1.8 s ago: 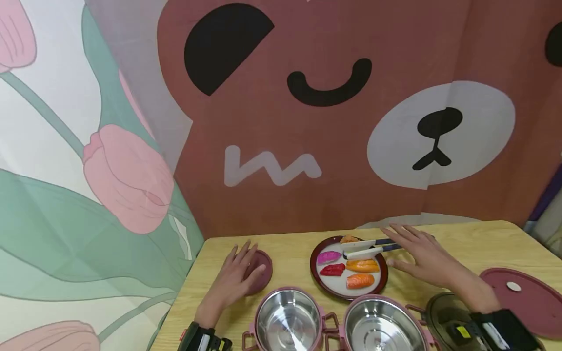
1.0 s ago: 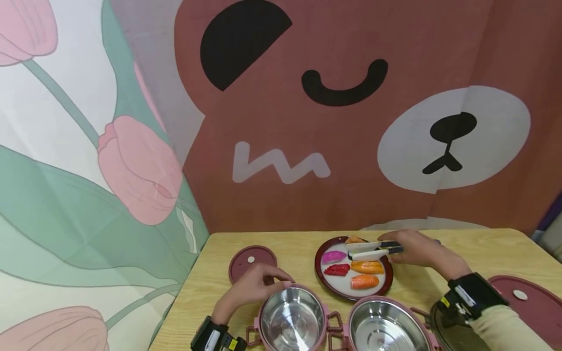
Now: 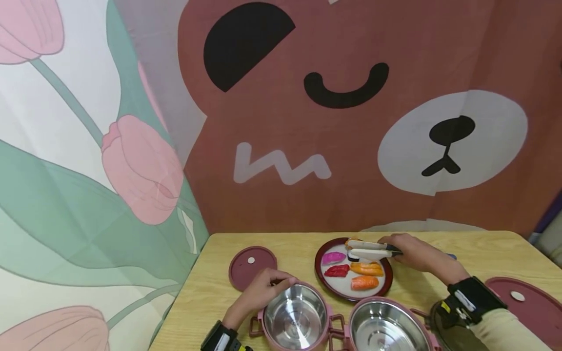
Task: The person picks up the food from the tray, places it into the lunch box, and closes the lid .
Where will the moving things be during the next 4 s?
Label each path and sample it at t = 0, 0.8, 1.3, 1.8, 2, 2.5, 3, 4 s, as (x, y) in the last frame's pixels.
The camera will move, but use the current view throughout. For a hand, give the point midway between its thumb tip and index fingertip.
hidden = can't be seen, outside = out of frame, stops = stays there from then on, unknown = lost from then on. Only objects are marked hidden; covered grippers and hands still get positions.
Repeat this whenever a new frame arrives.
blue and white tongs: (397, 251) (406, 246) (406, 246) (408, 244) (408, 245) (408, 245) stops

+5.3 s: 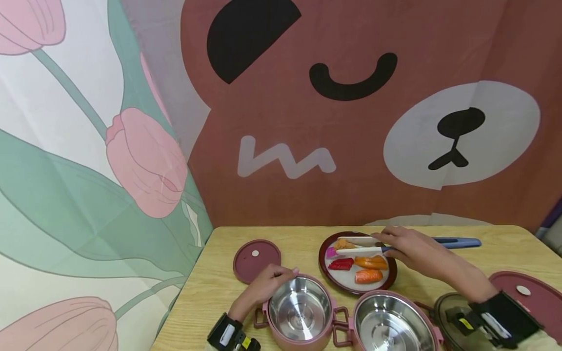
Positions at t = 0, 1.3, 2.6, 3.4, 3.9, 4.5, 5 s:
blue and white tongs: (404, 245) (388, 254) (361, 269) (347, 272) (344, 273) (343, 272) (344, 268)
fried chicken piece: (346, 245) (326, 260) (301, 285) (296, 294) stops
right hand: (381, 248) (363, 260) (337, 279) (323, 288) (322, 286) (319, 287) (320, 282)

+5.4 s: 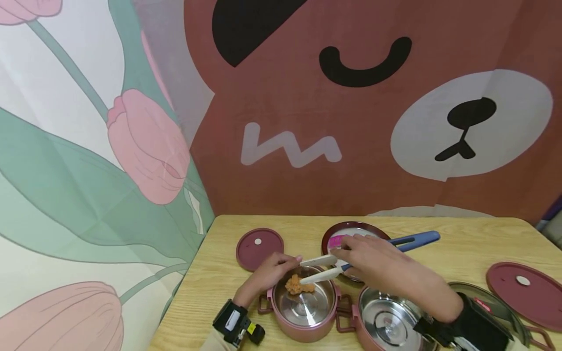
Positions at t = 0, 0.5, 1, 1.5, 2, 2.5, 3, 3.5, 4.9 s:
blue and white tongs: (368, 254) (398, 238) (407, 239) (411, 242) (410, 242) (404, 239) stops
red meat piece: hidden (342, 253) (342, 253) (342, 253) (342, 253) (342, 253) (342, 253) (343, 252) (329, 254)
right hand: (342, 268) (367, 245) (376, 242) (383, 248) (381, 250) stops

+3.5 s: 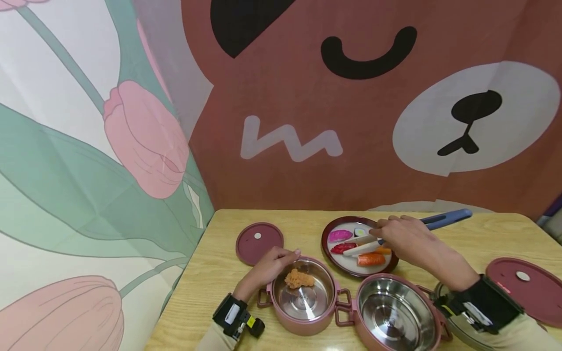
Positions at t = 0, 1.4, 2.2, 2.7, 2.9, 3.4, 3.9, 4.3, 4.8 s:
blue and white tongs: (404, 232) (405, 233) (383, 248) (362, 258) (362, 258) (362, 261) (391, 241) (414, 232) (412, 230)
red meat piece: (343, 248) (329, 250) (310, 274) (304, 288) (304, 288) (306, 296) stops
right hand: (382, 245) (379, 247) (356, 263) (339, 274) (340, 276) (340, 276) (360, 255) (380, 239) (382, 235)

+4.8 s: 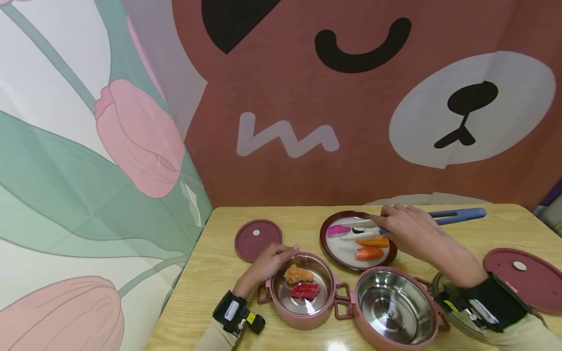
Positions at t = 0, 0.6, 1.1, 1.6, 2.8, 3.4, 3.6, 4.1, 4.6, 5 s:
blue and white tongs: (409, 224) (398, 220) (394, 220) (395, 219) (405, 222) (394, 235) (387, 242) (375, 256) (367, 265) (363, 268)
purple sweet potato: (337, 230) (337, 230) (337, 230) (337, 228) (333, 234) (317, 252) (312, 260) (302, 281) (301, 291) (300, 297)
right hand: (379, 230) (375, 229) (373, 229) (373, 228) (377, 230) (365, 247) (356, 256) (347, 270) (341, 278) (341, 284)

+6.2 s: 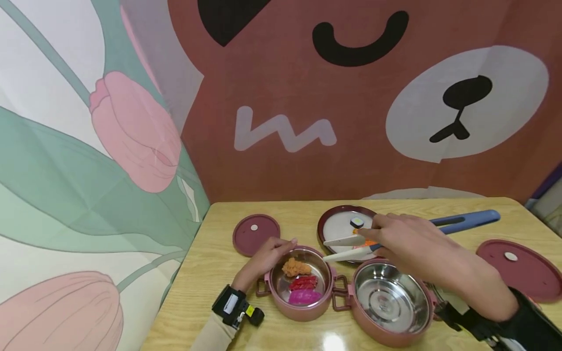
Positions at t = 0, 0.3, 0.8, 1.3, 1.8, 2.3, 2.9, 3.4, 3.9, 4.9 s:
blue and white tongs: (409, 234) (421, 232) (430, 233) (434, 234) (436, 235) (436, 237) (438, 235) (448, 235) (466, 243) (478, 271)
salmon sushi: (369, 247) (369, 247) (369, 247) (369, 247) (369, 247) (369, 247) (367, 244) (370, 242) (375, 248) (385, 279)
right hand: (369, 250) (381, 246) (391, 242) (398, 245) (402, 247) (402, 248) (405, 247) (410, 246) (418, 253) (432, 286)

